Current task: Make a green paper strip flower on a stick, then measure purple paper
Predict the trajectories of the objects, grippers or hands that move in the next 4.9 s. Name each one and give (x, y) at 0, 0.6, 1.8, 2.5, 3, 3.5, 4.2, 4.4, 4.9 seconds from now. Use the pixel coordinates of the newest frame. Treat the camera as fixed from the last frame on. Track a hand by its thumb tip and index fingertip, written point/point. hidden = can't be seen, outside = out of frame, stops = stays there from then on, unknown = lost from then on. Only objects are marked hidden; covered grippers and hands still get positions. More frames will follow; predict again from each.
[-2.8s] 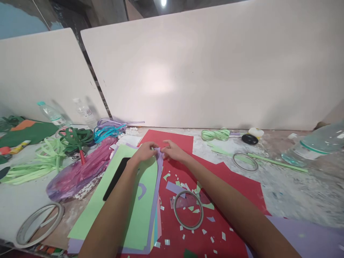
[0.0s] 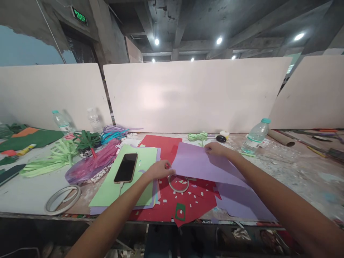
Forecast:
purple paper sheet: (207, 163) (209, 175) (194, 199) (194, 174) (190, 151) (168, 148) (160, 151) (171, 168) (173, 189)
thin tape ring: (179, 182) (149, 156) (146, 155) stops
small clear ruler: (171, 171) (171, 171) (171, 171) (171, 171) (171, 171) (171, 171) (171, 171) (171, 171) (202, 151)
light green paper scrap with hole: (191, 177) (191, 177) (191, 177) (191, 177) (191, 177) (191, 177) (204, 163) (207, 160) (200, 165)
left hand: (175, 170)/(171, 165) (149, 154)/(148, 153) (180, 167)/(181, 169) (169, 153)/(165, 146) (168, 147)/(164, 143) (159, 143)/(157, 140) (162, 137)/(164, 133) (167, 155)/(167, 151) (163, 175)/(161, 157)
right hand: (203, 152)/(203, 150) (206, 157)/(205, 155) (200, 167)/(199, 170) (208, 156)/(205, 152) (211, 152)/(210, 148) (197, 162)/(195, 158) (203, 162)/(205, 161) (207, 157)/(210, 158) (203, 161)/(207, 164)

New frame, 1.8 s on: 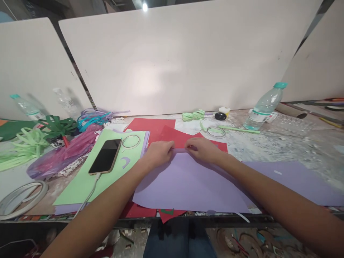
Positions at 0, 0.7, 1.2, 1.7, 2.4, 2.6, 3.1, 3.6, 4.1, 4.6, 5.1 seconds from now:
purple paper sheet: (188, 183) (188, 158) (184, 133) (159, 132) (147, 135) (163, 153) (165, 174) (167, 177) (167, 181) stops
small clear ruler: (158, 157) (158, 157) (158, 157) (158, 157) (158, 157) (158, 157) (196, 130) (185, 139) (177, 150) (175, 147) (176, 144)
light green paper scrap with hole: hidden hidden (183, 162) (183, 162) (198, 145) (202, 142) (194, 148) (190, 147) (206, 153) (224, 159) (224, 159)
left hand: (170, 151)/(171, 153) (156, 136)/(153, 128) (154, 129)/(150, 125) (142, 124)/(140, 121) (139, 114)/(143, 110) (151, 138)/(152, 133) (146, 162)/(146, 142) (179, 176)/(183, 158) (181, 154)/(183, 149) (180, 135)/(179, 132) (180, 133)/(180, 130)
right hand: (193, 150)/(192, 153) (203, 136)/(200, 132) (206, 131)/(206, 127) (190, 143)/(187, 139) (198, 143)/(199, 143) (201, 138)/(206, 138) (197, 142)/(201, 146) (194, 139)/(193, 141) (191, 135)/(191, 123) (184, 134)/(184, 136) (181, 124)/(181, 124)

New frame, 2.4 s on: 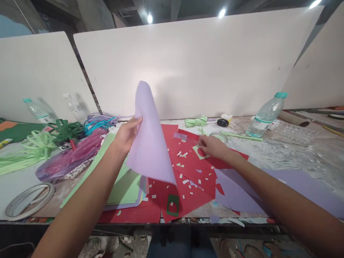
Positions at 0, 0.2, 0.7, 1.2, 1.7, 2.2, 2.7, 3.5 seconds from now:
purple paper sheet: (150, 140) (165, 158) (167, 180) (169, 182) (168, 187) stops
small clear ruler: (181, 137) (181, 137) (198, 137) (188, 146) (180, 156) (178, 153) (179, 150) (178, 145)
light green paper scrap with hole: (201, 151) (204, 148) (196, 154) (193, 153) (209, 159) (227, 166) stops
left hand: (145, 121)/(149, 117) (155, 144)/(156, 139) (150, 168)/(149, 147) (182, 182)/(186, 164) (184, 160)/(186, 155) (183, 141)/(181, 137) (182, 138)/(182, 136) (179, 150)/(182, 142)
right hand: (200, 150)/(202, 149) (204, 144)/(208, 145) (200, 148)/(204, 153) (197, 145)/(196, 148) (193, 141)/(194, 129) (187, 140)/(187, 142) (184, 131)/(184, 130) (188, 141)/(184, 135)

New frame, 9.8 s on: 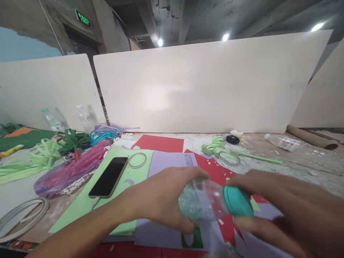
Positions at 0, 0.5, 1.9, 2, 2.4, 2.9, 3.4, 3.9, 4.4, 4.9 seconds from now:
small clear ruler: (190, 162) (190, 162) (195, 173) (194, 172) (194, 173) (192, 175) stops
water bottle with teal cap: (210, 201) (225, 136) (261, 129) stops
left hand: (195, 227)/(208, 180) (213, 157)/(207, 130) (198, 178)/(193, 158) (198, 178)/(193, 158) (197, 176)/(193, 156) (196, 173)/(191, 153) (195, 170)/(192, 155) (200, 177)/(192, 158) (200, 176)/(191, 157) (196, 184)/(193, 157)

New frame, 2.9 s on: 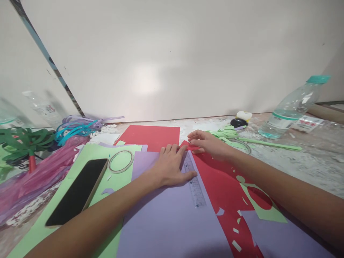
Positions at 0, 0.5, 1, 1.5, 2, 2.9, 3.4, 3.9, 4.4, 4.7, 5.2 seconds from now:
left hand: (198, 175)/(190, 147) (197, 171)/(191, 150) (204, 183)/(191, 153) (203, 180)/(189, 152) (199, 192)/(192, 152) (201, 186)/(191, 151) unknown
right hand: (190, 142)/(188, 140) (191, 150)/(190, 147) stops

